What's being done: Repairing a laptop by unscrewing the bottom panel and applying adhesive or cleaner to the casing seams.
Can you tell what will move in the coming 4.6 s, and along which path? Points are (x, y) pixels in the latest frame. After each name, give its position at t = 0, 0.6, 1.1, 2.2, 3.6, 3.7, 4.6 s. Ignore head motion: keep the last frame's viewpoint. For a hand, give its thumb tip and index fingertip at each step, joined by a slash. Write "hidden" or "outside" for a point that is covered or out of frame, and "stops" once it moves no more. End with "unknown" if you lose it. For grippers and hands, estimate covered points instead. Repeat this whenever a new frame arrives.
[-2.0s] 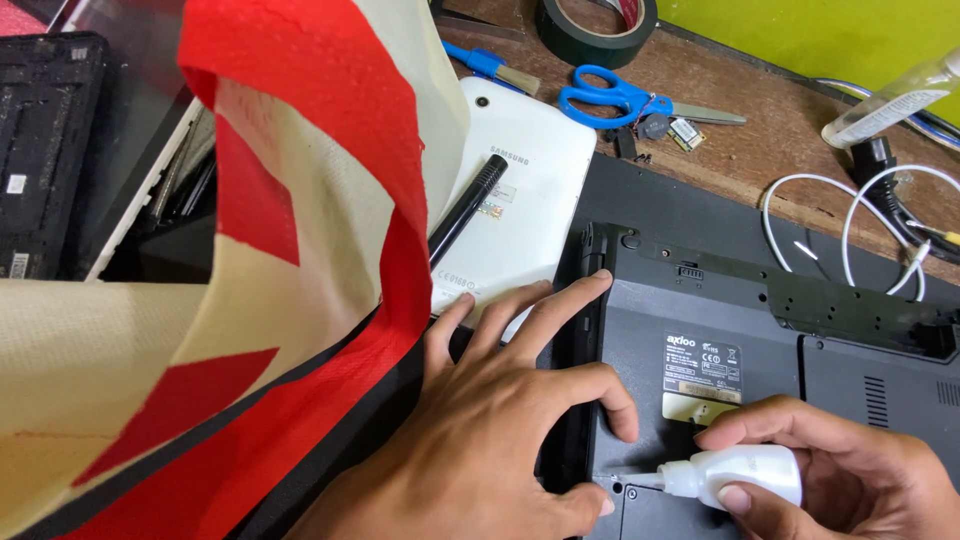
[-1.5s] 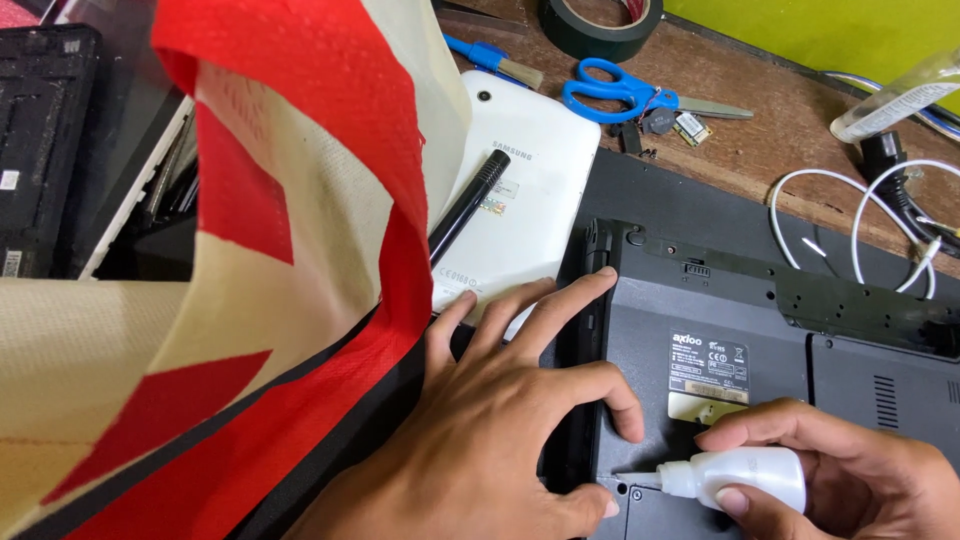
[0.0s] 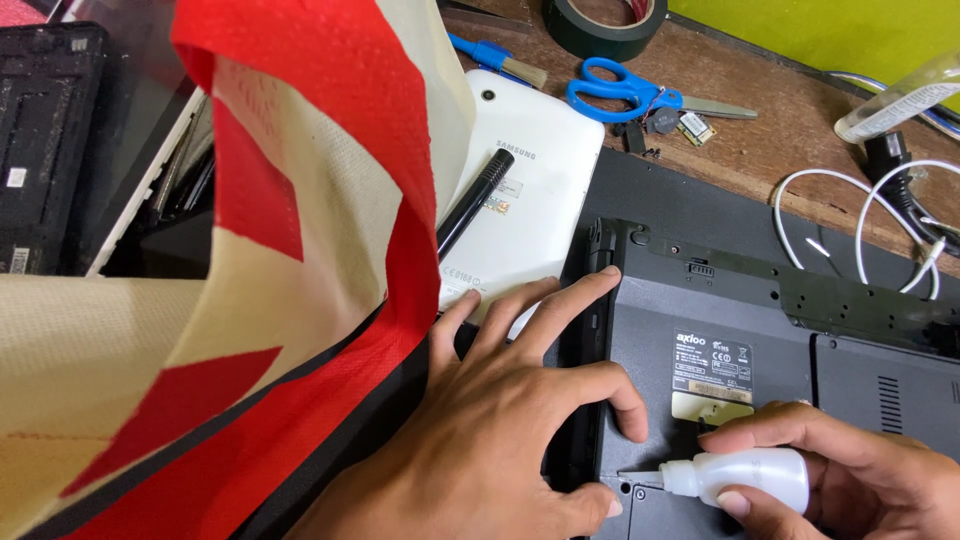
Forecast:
small white glue bottle: (737, 477) (738, 475) (736, 476) (738, 474) (744, 492) (746, 493) (739, 499)
right hand: (723, 501)/(702, 445) (723, 499)/(707, 445) (724, 500)/(706, 448) (722, 497)/(706, 445) (723, 503)/(714, 467) (724, 505)/(715, 466) (719, 513)/(712, 475)

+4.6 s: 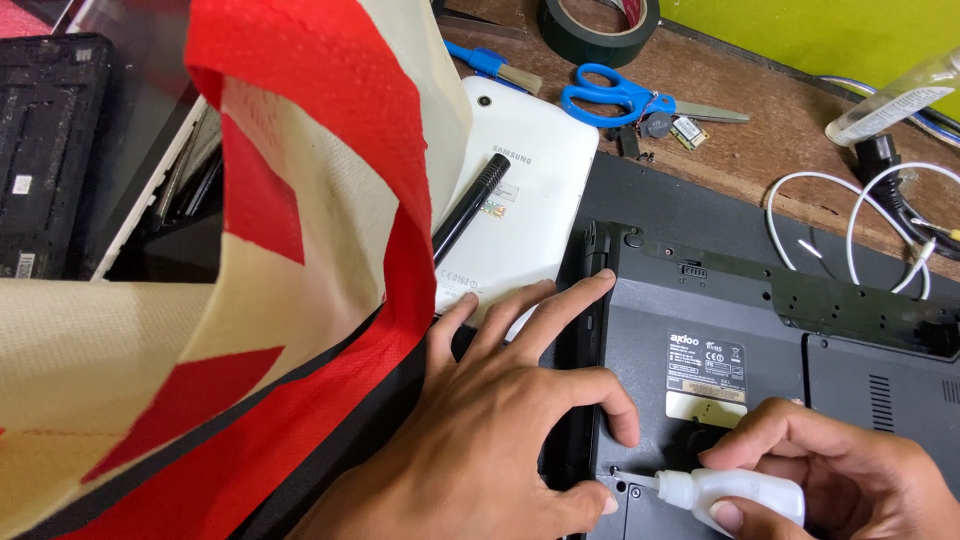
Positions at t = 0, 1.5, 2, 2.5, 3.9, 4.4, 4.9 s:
small white glue bottle: (735, 496) hidden hidden hidden (707, 531) (715, 531) (719, 531)

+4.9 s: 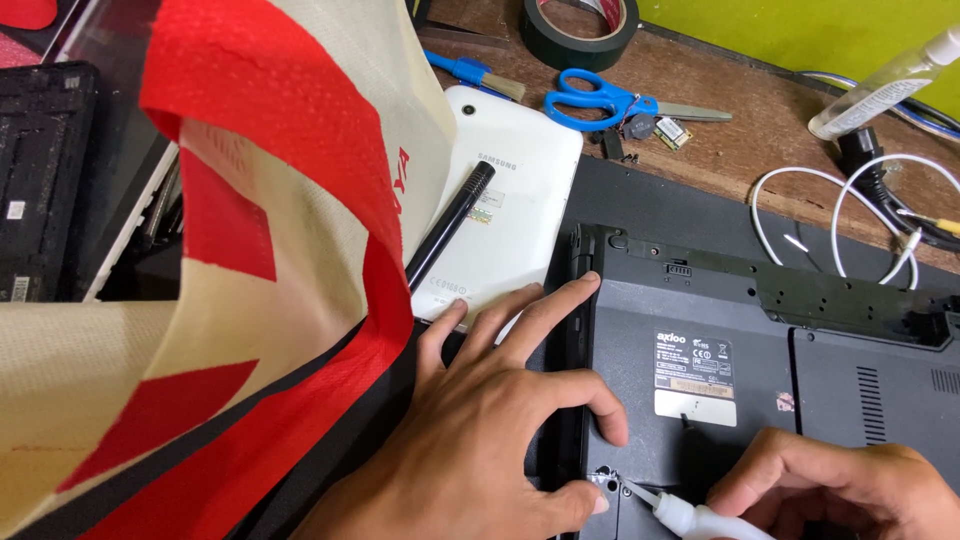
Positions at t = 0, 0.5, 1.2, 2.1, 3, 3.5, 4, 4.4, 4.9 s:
small white glue bottle: (713, 525) (715, 523) (709, 528) (890, 533) (914, 512) outside (876, 509) (858, 500) (852, 498)
left hand: (584, 507)/(610, 456) (583, 507)/(609, 453) (581, 507)/(607, 456) (596, 509)/(618, 464) (588, 491)/(609, 448) (592, 492)/(613, 453) (596, 496)/(614, 456) (595, 499)/(613, 453) (603, 505)/(617, 462)
right hand: outside/(709, 525) outside/(706, 525) outside/(695, 522) outside/(918, 509) (917, 539)/(924, 490) outside (907, 529)/(896, 508) (875, 524)/(866, 496) (874, 521)/(863, 491)

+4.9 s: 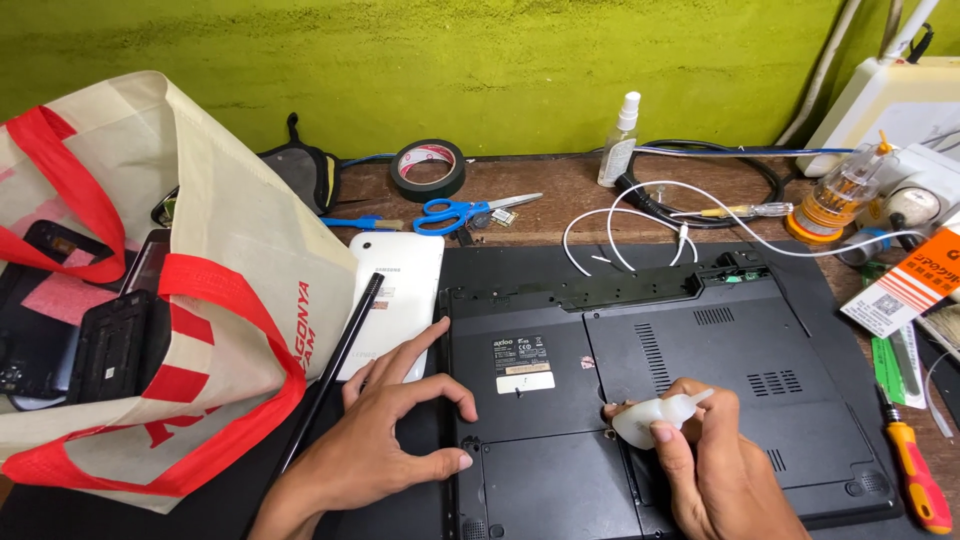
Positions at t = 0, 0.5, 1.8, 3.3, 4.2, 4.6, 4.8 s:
small white glue bottle: (655, 418) (652, 417) (742, 375) (741, 368) outside outside outside
left hand: (463, 462)/(466, 431) (464, 457)/(469, 425) (585, 467)/(613, 410) (605, 516)/(650, 436) (600, 524)/(645, 445) stops
right hand: (663, 428)/(669, 413) (661, 428)/(667, 407) (761, 381)/(755, 367) (764, 366)/(753, 359) outside/(714, 509) outside outside

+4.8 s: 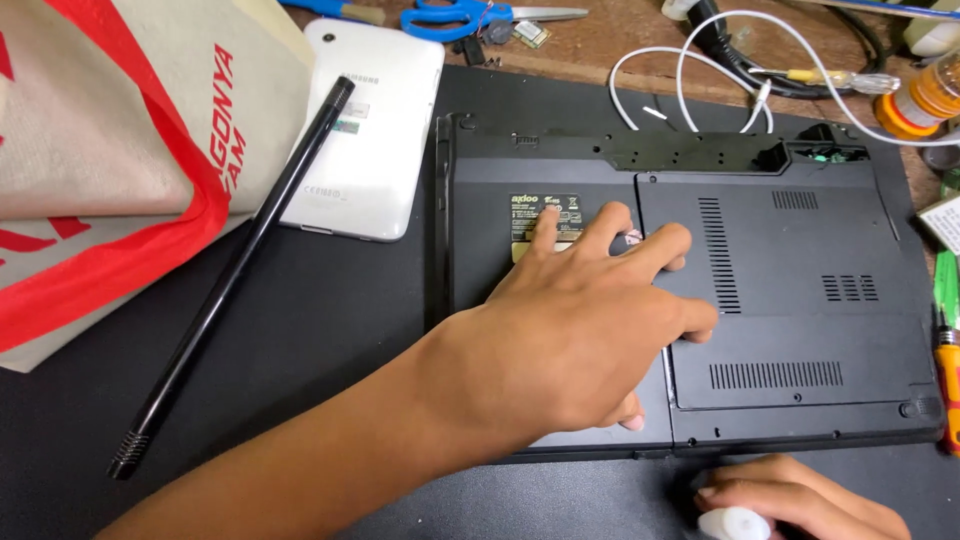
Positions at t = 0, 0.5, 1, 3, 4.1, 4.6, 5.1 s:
small white glue bottle: (735, 525) (717, 513) (724, 515) (728, 508) stops
red and yellow screwdriver: (951, 390) (951, 390) (951, 390) (635, 493) outside outside outside
left hand: (623, 418)/(689, 341) (624, 418)/(690, 345) (621, 425)/(695, 336) (627, 418)/(695, 334) (631, 411)/(699, 324) (627, 444)/(699, 331) (641, 470)/(695, 333)
right hand: (737, 523)/(698, 503) outside/(711, 486) (700, 530)/(713, 474) (645, 524)/outside outside/(676, 526) outside/(667, 515) outside

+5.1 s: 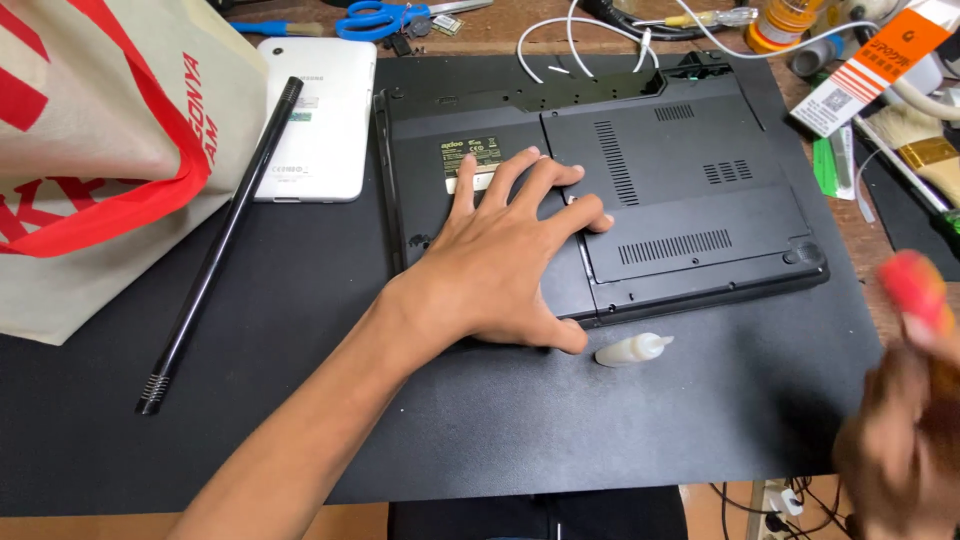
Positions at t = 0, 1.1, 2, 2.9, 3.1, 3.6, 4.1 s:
small white glue bottle: (631, 349) (634, 354) (674, 336) (709, 330) (712, 331) (703, 334) (694, 332)
red and yellow screwdriver: (918, 312) (901, 262) stops
left hand: (577, 349)/(601, 233) (553, 349)/(605, 229) (554, 279)/(605, 230) (558, 283)/(606, 232) stops
right hand: (914, 344)/(892, 301) (634, 372)/(628, 339) (670, 360)/(658, 309) (698, 336)/(700, 333) (700, 337)/(701, 334) (690, 341)/(695, 335) (685, 340)/(688, 335)

